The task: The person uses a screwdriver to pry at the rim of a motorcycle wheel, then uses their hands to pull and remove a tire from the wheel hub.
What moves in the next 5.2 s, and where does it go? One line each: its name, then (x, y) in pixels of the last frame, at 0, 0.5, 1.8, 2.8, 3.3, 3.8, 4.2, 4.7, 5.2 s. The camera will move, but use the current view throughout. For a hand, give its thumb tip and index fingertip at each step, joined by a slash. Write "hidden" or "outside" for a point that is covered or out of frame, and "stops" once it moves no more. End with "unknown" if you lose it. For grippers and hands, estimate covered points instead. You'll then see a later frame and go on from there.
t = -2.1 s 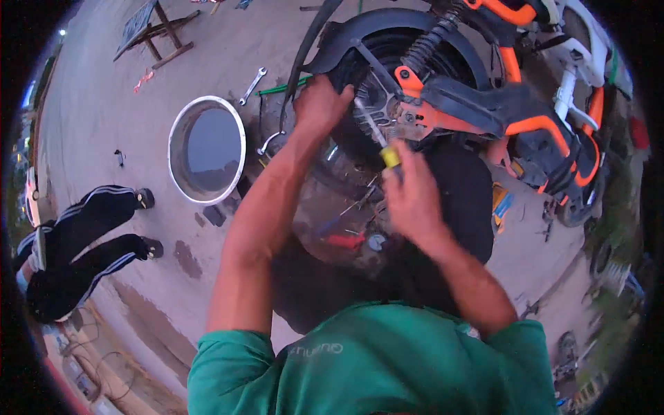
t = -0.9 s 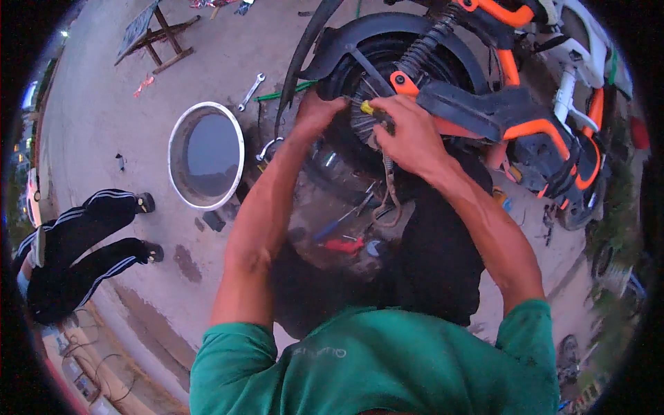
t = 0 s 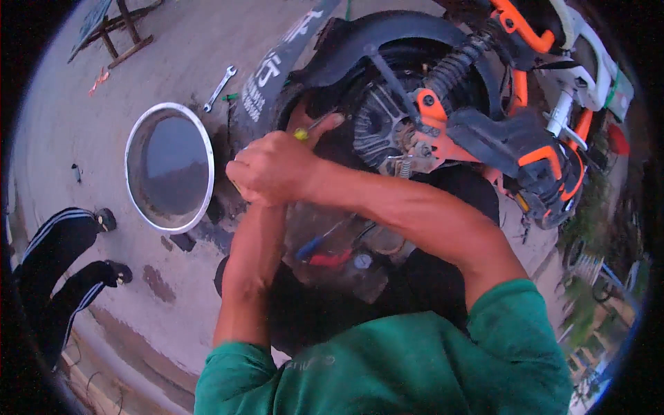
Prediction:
yellow and black handled screwdriver: (303, 133) (294, 142) (305, 150) (350, 127) (384, 112) (370, 116) (370, 130) (368, 119) (364, 117)
motorcycle rear wheel with black tire: (403, 119) (395, 123) (394, 122) (390, 131) (391, 124) (388, 130) (381, 135) stops
left hand: (339, 114)/(310, 86) (334, 121)/(315, 86) (349, 91)/(333, 90) (347, 90)/(336, 75) (349, 87)/(340, 72) (345, 92)/(339, 79) (347, 92)/(342, 75) stops
right hand: (242, 182)/(247, 174) (240, 188)/(240, 180) (268, 195)/(262, 193) (293, 99)/(314, 75) (408, 102)/(401, 86) (391, 108)/(386, 101) (385, 131)/(394, 120) (383, 118)/(390, 102) (377, 120)/(381, 100)

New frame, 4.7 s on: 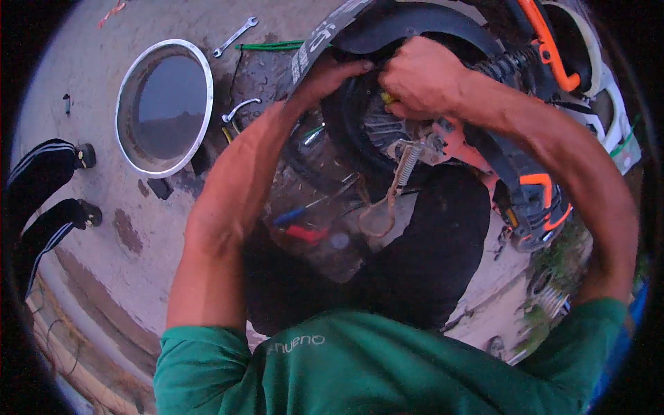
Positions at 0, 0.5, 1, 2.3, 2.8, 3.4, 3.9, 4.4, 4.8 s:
yellow and black handled screwdriver: (387, 99) (382, 96) (381, 100) (425, 63) (447, 73) (442, 72) (451, 81) (452, 84) (455, 93)
right hand: (403, 102)/(413, 88) (395, 102)/(404, 85) (393, 104)/(403, 90) (379, 117)/(392, 103) (389, 116)/(404, 102) (381, 117)/(400, 103) (385, 121)/(407, 112) (386, 117)/(401, 108) (376, 119)/(401, 114)

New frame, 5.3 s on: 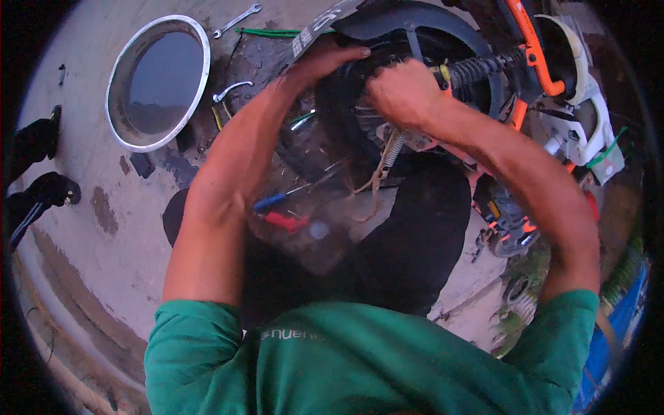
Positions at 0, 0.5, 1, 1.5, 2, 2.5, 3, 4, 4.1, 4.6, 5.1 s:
yellow and black handled screwdriver: (441, 73) (447, 83) (446, 93) (431, 91) (381, 97) (319, 142) (298, 131) (283, 139) (286, 147) (301, 184) (408, 217)
motorcycle rear wheel with black tire: (389, 114) (389, 115) (393, 117) (386, 117) (405, 107) (402, 102) (401, 103) (368, 99) (381, 99) (385, 102) (387, 100)
left hand: (369, 53)/(365, 45) (368, 52)/(367, 48) (370, 55)/(368, 49) (368, 56)/(367, 48) (367, 55)/(363, 40) (358, 59)/(346, 42) (355, 62)/(338, 43) (318, 72)/(297, 76) (324, 71)/(297, 75) (338, 72)/(308, 63) (342, 70)/(308, 60)
right hand: (373, 100)/(390, 93) (382, 96)/(387, 90) (366, 97)/(386, 97) (355, 102)/(377, 103) (390, 114)/(403, 106) (296, 152)/(303, 151) (269, 131)/(281, 129) (258, 146)/(284, 135) (265, 148)/(286, 136) (288, 192)/(296, 184) (397, 232)/(398, 221)

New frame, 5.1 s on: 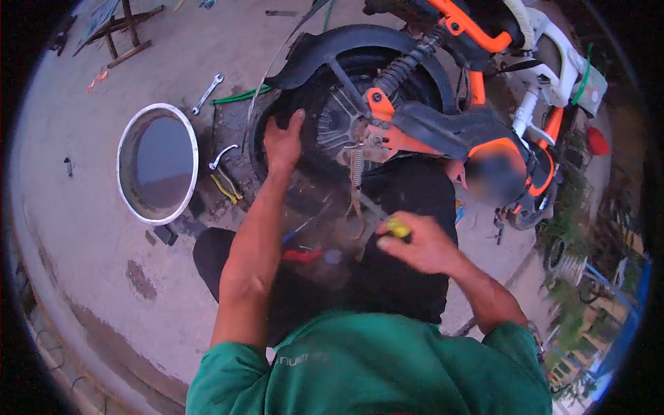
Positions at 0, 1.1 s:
yellow and black handled screwdriver: (390, 223) (439, 166)
left hand: (301, 113)/(274, 113) (305, 91)/(289, 86)
right hand: (383, 240)/(384, 230) (423, 156)/(429, 156)

